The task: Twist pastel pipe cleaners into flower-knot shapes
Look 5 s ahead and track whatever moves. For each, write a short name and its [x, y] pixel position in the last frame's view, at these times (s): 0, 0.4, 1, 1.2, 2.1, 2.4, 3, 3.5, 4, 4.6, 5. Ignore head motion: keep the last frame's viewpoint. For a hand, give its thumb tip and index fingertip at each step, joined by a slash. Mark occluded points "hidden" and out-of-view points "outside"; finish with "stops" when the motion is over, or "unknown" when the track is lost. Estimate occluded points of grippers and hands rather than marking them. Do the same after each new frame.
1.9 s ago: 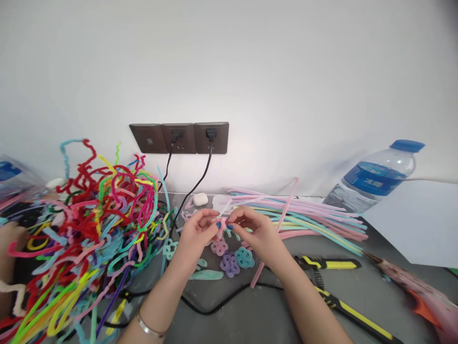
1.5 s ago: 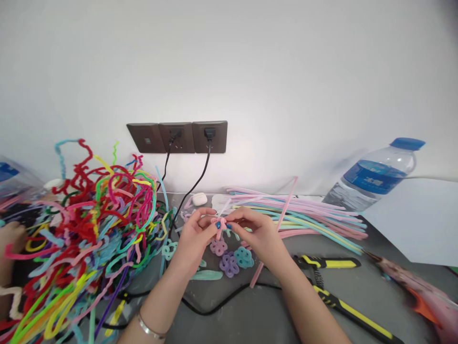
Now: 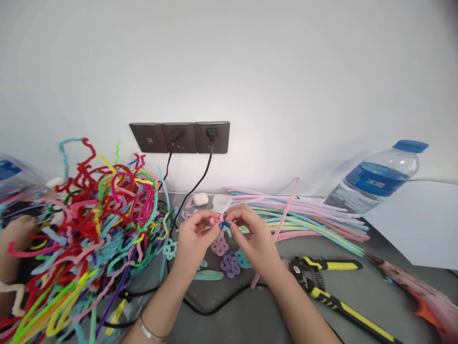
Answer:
pink pipe cleaner flower knot: [220, 221] [219, 219] [223, 221] [223, 225] [226, 228] [223, 226] [224, 225] [223, 224] [223, 222] [228, 223] [227, 223]
right hand: [229, 220]/[226, 224] [227, 223]/[223, 230] [237, 214]/[229, 215] [230, 221]/[229, 221] [230, 224]/[230, 225] [229, 225]/[228, 225] [231, 223]/[226, 223] [231, 225]/[227, 228] [231, 227]/[230, 226] [225, 231]/[227, 235] [224, 235]/[224, 235]

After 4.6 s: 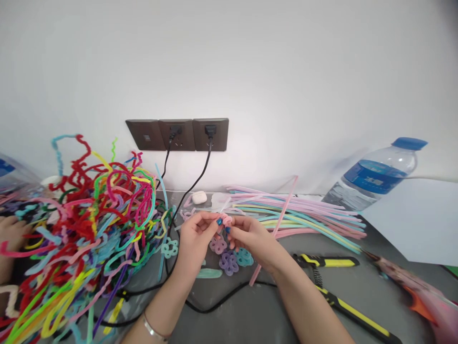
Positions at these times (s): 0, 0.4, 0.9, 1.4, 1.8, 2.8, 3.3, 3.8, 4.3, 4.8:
left hand: [223, 219]/[220, 218] [223, 219]/[222, 217] [222, 224]/[213, 216] [221, 227]/[226, 226] [220, 227]/[221, 226] [219, 224]/[217, 226] [221, 228]/[214, 229] [225, 220]/[215, 211] stops
right hand: [223, 229]/[225, 233] [223, 233]/[222, 234] [222, 230]/[222, 222] [225, 221]/[230, 219] [226, 224]/[224, 220] [228, 217]/[228, 219] [229, 214]/[229, 220] [231, 210]/[231, 214] [229, 217]/[230, 221] [226, 216]/[228, 218]

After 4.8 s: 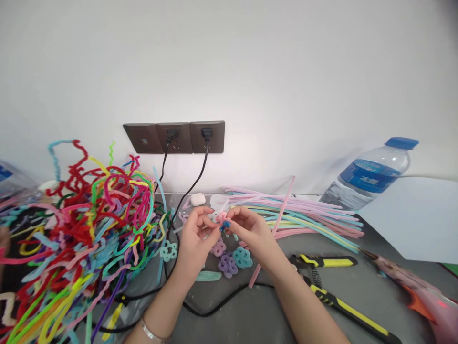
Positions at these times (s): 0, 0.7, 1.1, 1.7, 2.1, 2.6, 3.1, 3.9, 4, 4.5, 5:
pink pipe cleaner flower knot: [223, 220] [225, 228] [227, 238] [230, 246] [224, 231] [222, 229] [224, 228] [224, 227] [223, 226] [223, 226] [219, 222]
left hand: [224, 227]/[213, 213] [229, 229]/[227, 226] [232, 234]/[233, 236] [232, 241]/[235, 243] [229, 231]/[229, 231] [226, 229]/[227, 229] [227, 230]/[226, 229] [225, 227]/[226, 226] [225, 226]/[225, 223] [226, 224]/[224, 224] [223, 221]/[218, 222]
right hand: [224, 218]/[226, 220] [228, 224]/[227, 224] [228, 230]/[226, 229] [231, 233]/[230, 225] [225, 226]/[224, 228] [227, 224]/[223, 228] [228, 219]/[226, 230] [227, 221]/[232, 229] [226, 220]/[233, 229] [226, 220]/[229, 226] [227, 222]/[227, 222]

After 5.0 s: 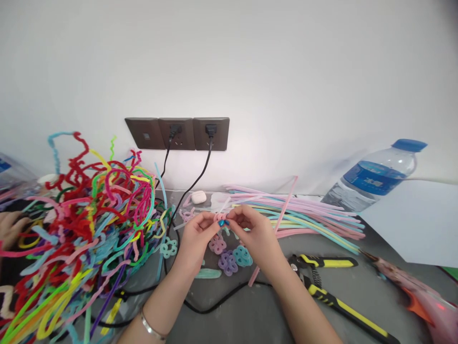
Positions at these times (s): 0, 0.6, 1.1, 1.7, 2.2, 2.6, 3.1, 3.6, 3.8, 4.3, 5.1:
pink pipe cleaner flower knot: [221, 220] [222, 230] [233, 237] [244, 257] [232, 233] [229, 222] [230, 226] [228, 236] [230, 234] [228, 221] [225, 224]
left hand: [225, 219]/[220, 220] [226, 222]/[224, 224] [234, 226]/[233, 231] [249, 245]/[241, 248] [234, 224]/[227, 228] [226, 221]/[221, 216] [225, 225]/[224, 223] [227, 231]/[226, 228] [230, 232]/[229, 230] [227, 220]/[220, 221] [227, 221]/[222, 217]
right hand: [229, 220]/[229, 221] [229, 224]/[229, 228] [236, 231]/[236, 234] [237, 252]/[246, 244] [231, 223]/[243, 231] [228, 217]/[229, 220] [230, 220]/[232, 228] [228, 232]/[233, 238] [230, 227]/[235, 234] [231, 210]/[234, 219] [231, 213]/[234, 230]

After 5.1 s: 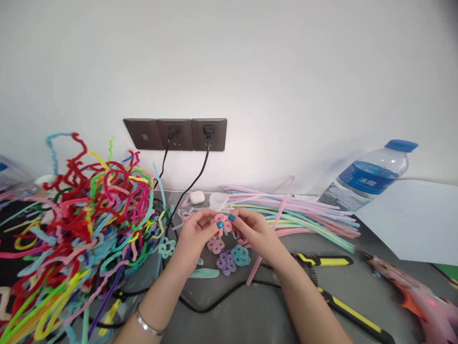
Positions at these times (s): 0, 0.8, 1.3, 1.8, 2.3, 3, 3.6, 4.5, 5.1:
pink pipe cleaner flower knot: [223, 224] [222, 225] [226, 233] [226, 230] [224, 225] [228, 225] [228, 227] [226, 220] [224, 224]
left hand: [225, 220]/[220, 217] [226, 219]/[224, 222] [230, 232]/[227, 233] [229, 228]/[225, 232] [226, 225]/[224, 226] [224, 232]/[228, 223] [223, 229]/[228, 224] [223, 221]/[220, 220] [222, 221]/[220, 223]
right hand: [228, 213]/[232, 230] [225, 218]/[229, 225] [226, 223]/[231, 229] [227, 221]/[232, 228] [225, 215]/[229, 222] [230, 216]/[233, 220] [229, 217]/[230, 221] [229, 213]/[232, 218] [226, 217]/[227, 225]

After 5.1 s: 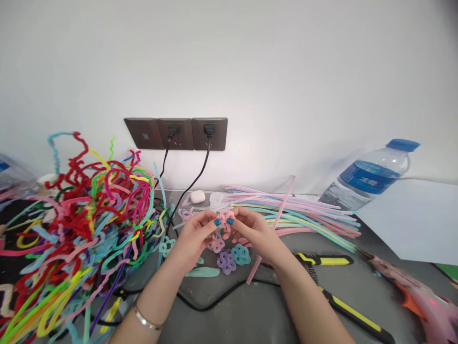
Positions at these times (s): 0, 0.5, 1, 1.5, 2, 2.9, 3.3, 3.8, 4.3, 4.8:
pink pipe cleaner flower knot: [225, 223] [226, 228] [225, 220] [226, 232] [233, 247] [227, 225] [233, 216] [228, 224] stops
left hand: [222, 220]/[220, 222] [226, 222]/[229, 230] [224, 221]/[221, 216] [227, 233]/[224, 233] [237, 249]/[221, 236] [225, 220]/[218, 224] [220, 216]/[218, 222] [223, 220]/[224, 219] [224, 223]/[223, 225] [223, 224]/[221, 229]
right hand: [226, 216]/[227, 225] [226, 221]/[226, 230] [225, 219]/[227, 224] [233, 227]/[230, 233] [230, 237]/[229, 240] [226, 222]/[227, 230] [231, 213]/[231, 223] [228, 218]/[229, 222] stops

